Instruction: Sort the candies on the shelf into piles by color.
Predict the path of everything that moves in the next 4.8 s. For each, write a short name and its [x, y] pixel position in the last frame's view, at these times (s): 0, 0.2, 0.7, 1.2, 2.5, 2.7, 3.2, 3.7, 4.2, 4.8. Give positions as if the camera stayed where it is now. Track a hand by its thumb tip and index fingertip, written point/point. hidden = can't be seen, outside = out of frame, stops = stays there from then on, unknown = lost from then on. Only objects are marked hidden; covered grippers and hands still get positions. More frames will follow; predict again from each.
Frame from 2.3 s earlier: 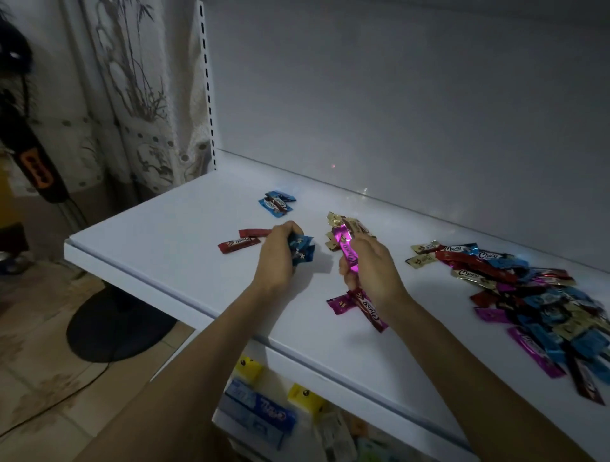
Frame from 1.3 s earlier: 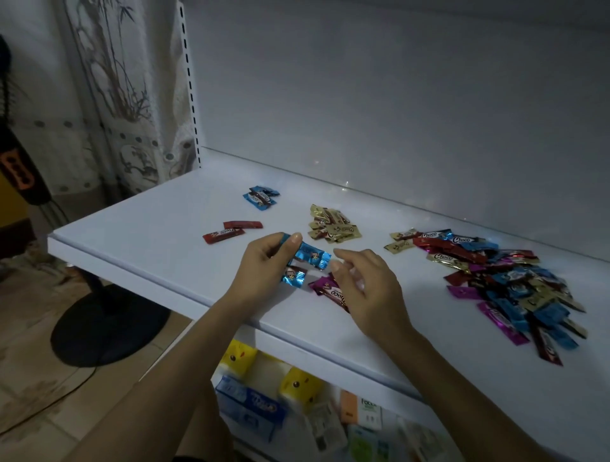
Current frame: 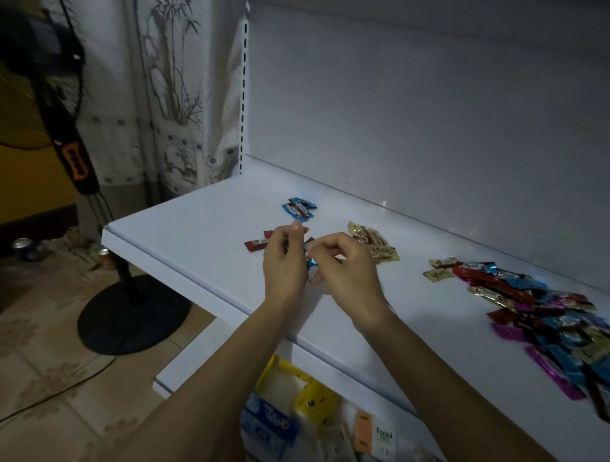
blue candy: [311, 253] [312, 219] [316, 216] [300, 204] hidden hidden hidden hidden hidden hidden
blue candy: [293, 221] [285, 214] [284, 221] [285, 220] [308, 203] hidden hidden hidden hidden hidden
blue candy: [310, 264] [296, 233] [274, 240] [265, 237] [288, 215] [297, 221] [323, 210] [303, 211] [309, 217] [318, 217]
left hand: [294, 222]/[308, 231] [290, 208]/[293, 208] [270, 214]/[285, 225] [267, 213]/[283, 225] [289, 228]/[297, 227] [291, 226]/[300, 231] [300, 246]/[297, 218] [307, 252]/[290, 225] [308, 254]/[296, 231] [381, 280]/[365, 242]
right hand: [317, 244]/[309, 246] [304, 215]/[302, 213] [318, 216]/[320, 207] [308, 209]/[304, 205] [312, 205]/[312, 208] [316, 201]/[315, 207] [326, 216]/[325, 216] [305, 210]/[320, 203] [314, 224]/[317, 215] [371, 258]/[373, 242]

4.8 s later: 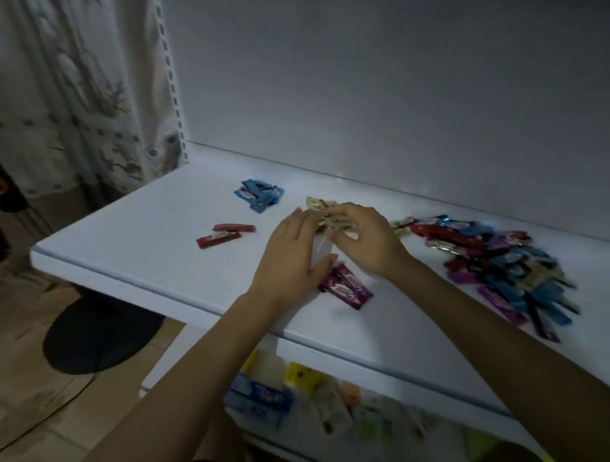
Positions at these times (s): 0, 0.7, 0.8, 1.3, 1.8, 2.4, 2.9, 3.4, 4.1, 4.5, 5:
handful of mixed candies: hidden hidden hidden [487, 257] [501, 264] [483, 245] [476, 237] [343, 202] [224, 228] [224, 232] [215, 235]
blue candy: hidden hidden hidden hidden hidden hidden [517, 218] [389, 179] [265, 185] hidden hidden
blue candy: hidden hidden hidden hidden hidden hidden [473, 217] [337, 176] [220, 212] [221, 213] [271, 192]
gold candy: hidden hidden hidden hidden hidden hidden hidden [358, 197] [245, 225] [247, 227] [233, 225]
left hand: [337, 252]/[318, 217] [487, 281]/[460, 225] [474, 262]/[441, 213] [511, 298]/[470, 232] [503, 272]/[505, 240] [486, 231]/[484, 231] [474, 222]/[484, 232] [339, 180]/[349, 189] [222, 211]/[233, 223] [226, 210]/[236, 218] [204, 211]/[221, 218]
right hand: [326, 232]/[326, 215] [485, 273]/[509, 257] [491, 272]/[509, 257] [523, 262]/[507, 258] [521, 270]/[509, 261] [523, 268]/[531, 248] [506, 224]/[485, 231] [382, 181]/[375, 187] [270, 190]/[270, 193] [234, 184]/[232, 198] [273, 185]/[269, 195]

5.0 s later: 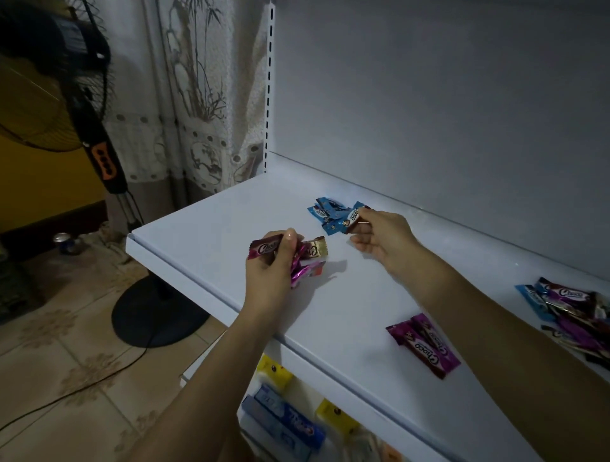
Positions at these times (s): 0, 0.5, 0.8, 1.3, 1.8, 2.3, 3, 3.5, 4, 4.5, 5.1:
handful of mixed candies: [294, 255] [291, 253] [295, 258] [360, 251] [366, 265] [360, 265] [364, 271] [367, 276] [291, 259] [268, 258] [294, 239]
gold candy: [314, 249] [313, 244] [323, 248] [436, 229] [415, 250] hidden hidden hidden hidden hidden hidden
red candy: hidden hidden [322, 279] [405, 265] [432, 259] [415, 290] [431, 346] [440, 355] [388, 304] [306, 263] [299, 265]
purple candy: hidden hidden hidden hidden [382, 276] [380, 280] [383, 292] [386, 296] [309, 279] [284, 273] [326, 255]
left hand: [288, 230]/[302, 239] [285, 228]/[302, 241] [290, 232]/[309, 243] [356, 227]/[373, 239] [361, 232]/[372, 245] [358, 231]/[372, 244] [362, 237]/[375, 248] [368, 236]/[380, 249] [287, 221]/[303, 235] [258, 225]/[275, 234] [301, 227]/[317, 234]
right hand: [357, 211]/[351, 221] [320, 205]/[311, 229] [318, 248]/[313, 253] [427, 228]/[420, 231] [436, 244]/[430, 246] [412, 252]/[400, 270] [429, 303]/[444, 324] [441, 356]/[428, 329] [398, 303]/[392, 291] [308, 249]/[312, 240] [316, 262]/[320, 258]

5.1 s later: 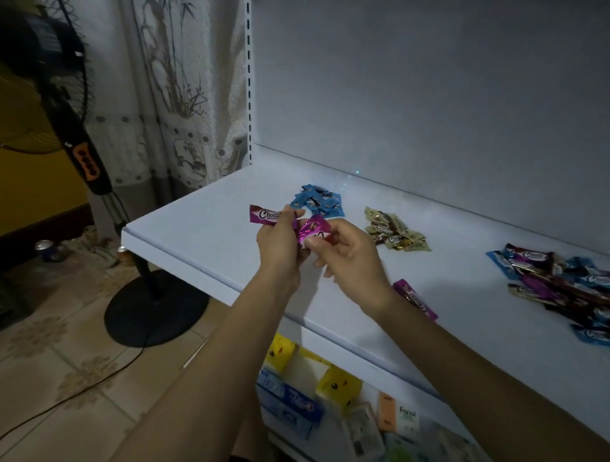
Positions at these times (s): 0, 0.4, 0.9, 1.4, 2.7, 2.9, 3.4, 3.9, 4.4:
handful of mixed candies: [283, 221] [350, 233] [365, 247] [366, 243] [356, 251] [352, 245] [350, 237] [354, 232] [359, 247]
purple candy: [314, 230] [419, 247] [439, 306] [448, 312] hidden hidden [445, 316] stops
purple candy: [267, 215] [341, 225] [361, 241] [363, 238] [408, 294] stops
gold candy: hidden hidden hidden hidden [361, 273] [364, 267] [375, 243] [407, 218] [387, 219]
left hand: [289, 209]/[304, 214] [361, 223]/[375, 236] [374, 233]/[385, 253] [370, 229]/[365, 264] [356, 229]/[366, 238] [352, 227]/[362, 237] [367, 233]/[371, 245] [360, 235]/[369, 227] [379, 247]/[374, 240]
right hand: [305, 238]/[308, 234] [416, 249]/[413, 246] [427, 293]/[423, 295] [437, 280]/[435, 287] [413, 286]/[419, 270] [356, 273]/[359, 257] [377, 241]/[376, 236] [418, 225]/[412, 221] [377, 227]/[374, 242]

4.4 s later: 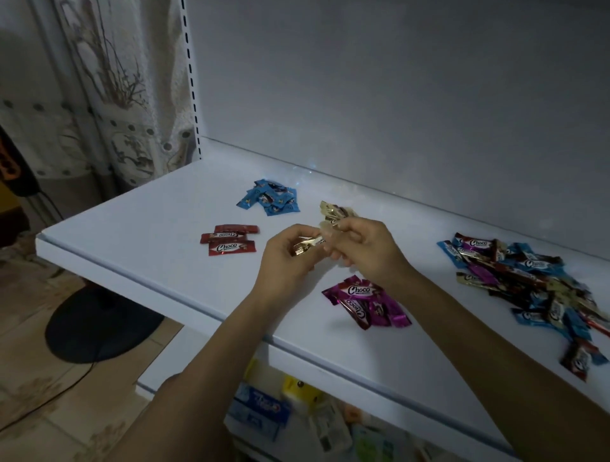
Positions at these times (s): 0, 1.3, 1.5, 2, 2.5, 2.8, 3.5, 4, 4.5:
handful of mixed candies: hidden hidden hidden [532, 294] [541, 288] [522, 275] [510, 238] [369, 200] [234, 229]
purple candy: hidden hidden hidden hidden hidden [526, 271] [527, 235] [396, 189] [297, 211]
blue candy: hidden hidden hidden hidden hidden hidden [567, 257] [420, 251] [251, 244]
gold candy: hidden hidden hidden hidden hidden hidden [518, 270] [384, 227] [256, 258]
left hand: [328, 243]/[324, 236] [499, 304]/[490, 264] [521, 325]/[500, 267] [541, 316]/[533, 273] [536, 279]/[539, 256] [527, 260]/[519, 242] [521, 221]/[514, 211] [370, 176]/[368, 175] [240, 208]/[242, 210]
right hand: [324, 223]/[322, 238] [518, 304]/[521, 292] [542, 321]/[569, 299] [562, 299]/[553, 284] [553, 300]/[560, 280] [534, 298]/[557, 277] [547, 225]/[508, 222] [403, 184]/[381, 172] [294, 206]/[282, 208]

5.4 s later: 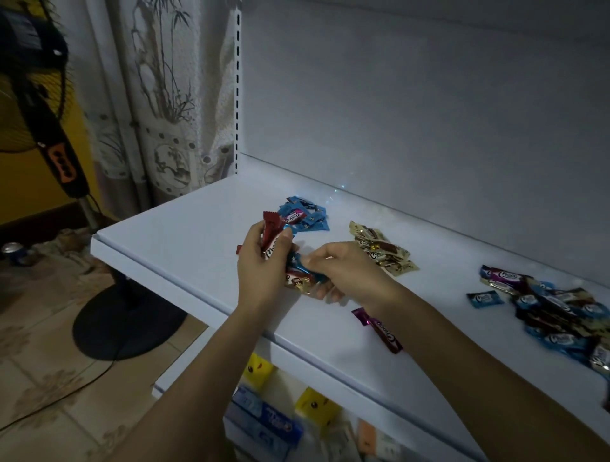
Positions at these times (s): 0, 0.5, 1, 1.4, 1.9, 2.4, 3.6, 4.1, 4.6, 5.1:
handful of mixed candies: [281, 246] [268, 238] [271, 236] [271, 238] [242, 234] [242, 235] [343, 261] [331, 258] [330, 240] [340, 239]
purple candy: [293, 216] [293, 216] [293, 216] [286, 198] [291, 242] [289, 243] [387, 308] [423, 306] stops
blue candy: [305, 267] [310, 221] [288, 209] [305, 232] [305, 232] [305, 232] [305, 232] [305, 232] hidden hidden
gold candy: [300, 281] [294, 270] [298, 274] [298, 275] [275, 268] [275, 267] [358, 316] [357, 341] [343, 318] [398, 230]
left hand: [286, 227]/[285, 223] [274, 224]/[275, 218] [280, 223]/[277, 214] [279, 224]/[278, 215] [246, 218]/[249, 217] [247, 219]/[248, 216] [351, 251]/[350, 249] [339, 247]/[343, 250] [336, 230]/[338, 231] [349, 238]/[344, 232]
right hand: [301, 257]/[302, 267] [317, 223]/[315, 221] [294, 217]/[284, 199] [289, 199]/[291, 197] [293, 244]/[289, 234] [291, 237]/[290, 233] [396, 296]/[393, 300] [343, 326]/[356, 298] [354, 314]/[357, 326] [408, 226]/[403, 229]

